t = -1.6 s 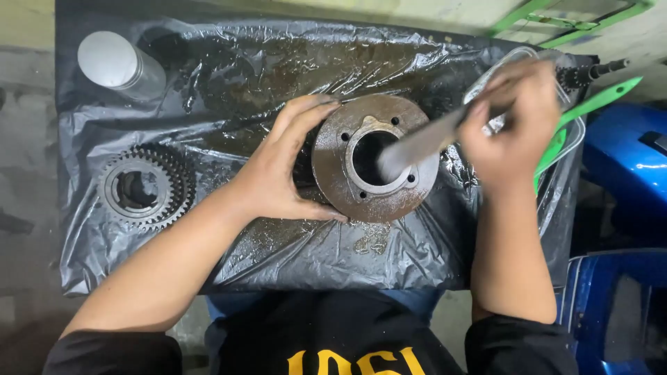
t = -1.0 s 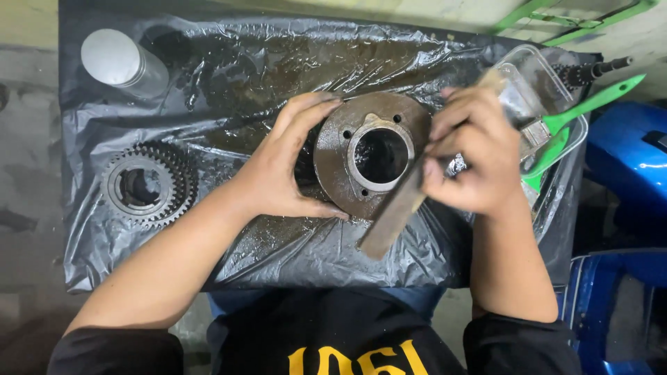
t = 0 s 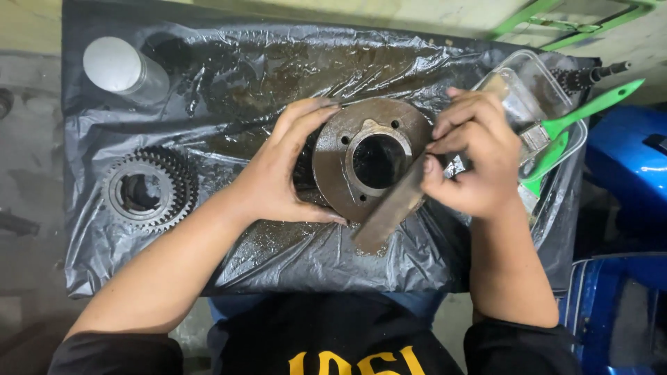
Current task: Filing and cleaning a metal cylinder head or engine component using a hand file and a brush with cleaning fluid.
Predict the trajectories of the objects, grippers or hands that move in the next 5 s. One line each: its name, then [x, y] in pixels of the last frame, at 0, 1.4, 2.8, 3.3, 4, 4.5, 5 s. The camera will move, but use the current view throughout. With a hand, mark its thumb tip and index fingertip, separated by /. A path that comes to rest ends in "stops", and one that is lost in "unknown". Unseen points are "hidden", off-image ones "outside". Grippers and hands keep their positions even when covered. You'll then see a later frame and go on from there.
wooden-handled wire brush: [431, 165] [440, 155] [436, 167] [454, 142] [434, 171] [447, 159] [466, 133]
right hand: [423, 155]/[439, 151] [435, 139]/[446, 140] [431, 154]/[438, 152] [460, 129]/[466, 136] [428, 166]/[435, 164] [447, 147]/[455, 151] [473, 118]/[479, 127]

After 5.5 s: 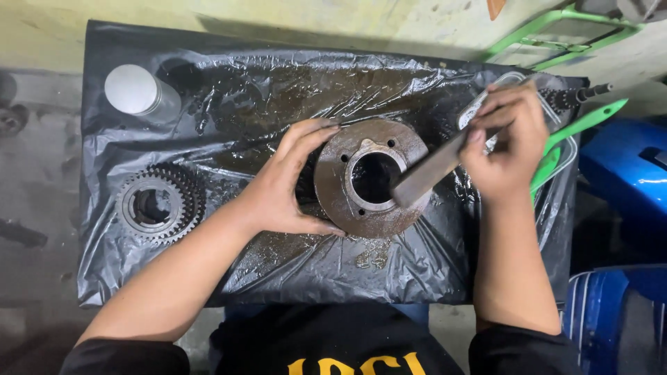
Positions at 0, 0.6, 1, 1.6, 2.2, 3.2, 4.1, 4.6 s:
wooden-handled wire brush: [465, 142] [422, 184] [424, 184] [475, 125] [420, 192] [442, 168] [429, 180] [441, 171]
right hand: [477, 123]/[480, 128] [418, 182]/[426, 176] [418, 184]/[425, 178] [494, 109]/[497, 118] [416, 192]/[423, 189] [439, 160]/[440, 154] [426, 178]/[430, 167] [443, 164]/[443, 158]

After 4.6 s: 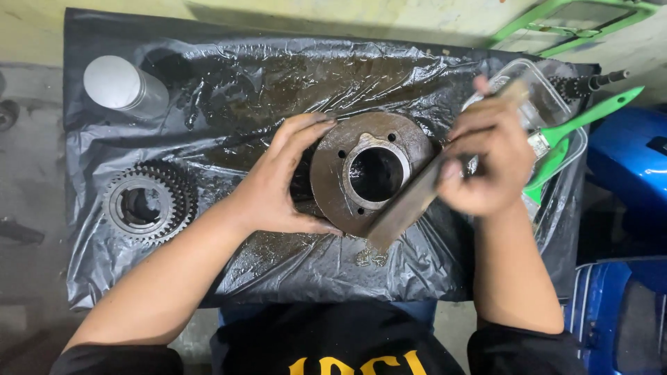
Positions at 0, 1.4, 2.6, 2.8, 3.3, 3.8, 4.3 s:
wooden-handled wire brush: [446, 167] [456, 157] [440, 169] [468, 142] [479, 131] stops
right hand: [448, 160]/[449, 153] [462, 144]/[463, 145] [443, 160]/[443, 151] [480, 129]/[479, 126] [493, 112]/[495, 114] [492, 115]/[496, 111] [498, 116]/[496, 118]

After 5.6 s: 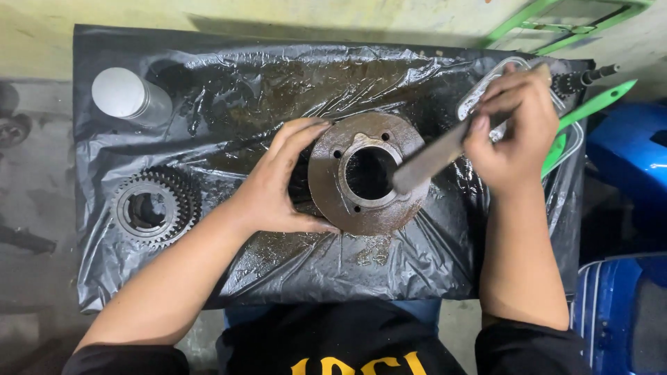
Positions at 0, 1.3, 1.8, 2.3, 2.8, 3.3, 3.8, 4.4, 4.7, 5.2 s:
wooden-handled wire brush: [471, 128] [453, 144] [464, 127] [469, 120] [446, 140] [434, 158] [424, 172] [442, 154] [431, 157] [430, 164]
right hand: [481, 110]/[488, 115] [458, 124]/[461, 127] [475, 103]/[477, 111] [485, 96]/[488, 105] [458, 118]/[459, 130] [438, 138]/[448, 144] [417, 165]/[428, 162] [448, 132]/[452, 144] [427, 146]/[440, 144] [422, 159]/[435, 153]

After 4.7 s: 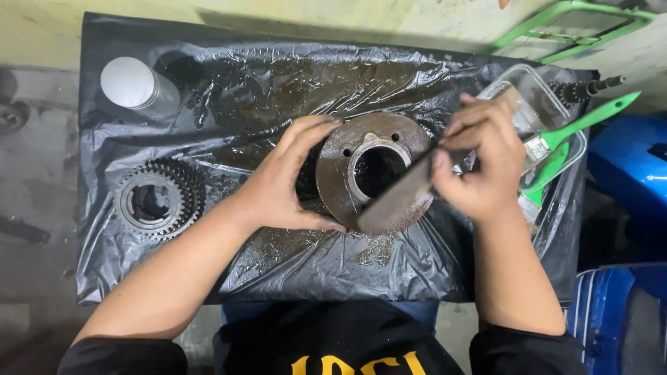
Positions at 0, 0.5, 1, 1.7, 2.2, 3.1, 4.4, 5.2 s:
wooden-handled wire brush: [440, 159] [438, 166] [432, 175] [477, 124] [480, 127] [477, 137] [435, 176] [458, 152]
right hand: [436, 148]/[449, 146] [431, 161]/[444, 155] [429, 166]/[437, 162] [493, 106]/[499, 111] [496, 103]/[499, 112] [486, 118]/[489, 122] [430, 171]/[437, 167] [467, 134]/[464, 139]

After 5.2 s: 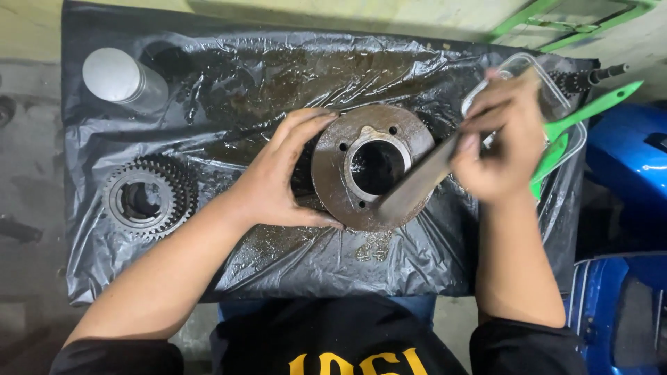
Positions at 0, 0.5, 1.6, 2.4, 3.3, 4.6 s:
wooden-handled wire brush: [459, 146] [459, 134] [436, 170] [473, 122] [477, 141] [450, 162]
right hand: [469, 127]/[465, 132] [473, 116]/[471, 123] [435, 161]/[437, 161] [489, 102]/[489, 108] [484, 129]/[486, 123] [453, 157]/[445, 144]

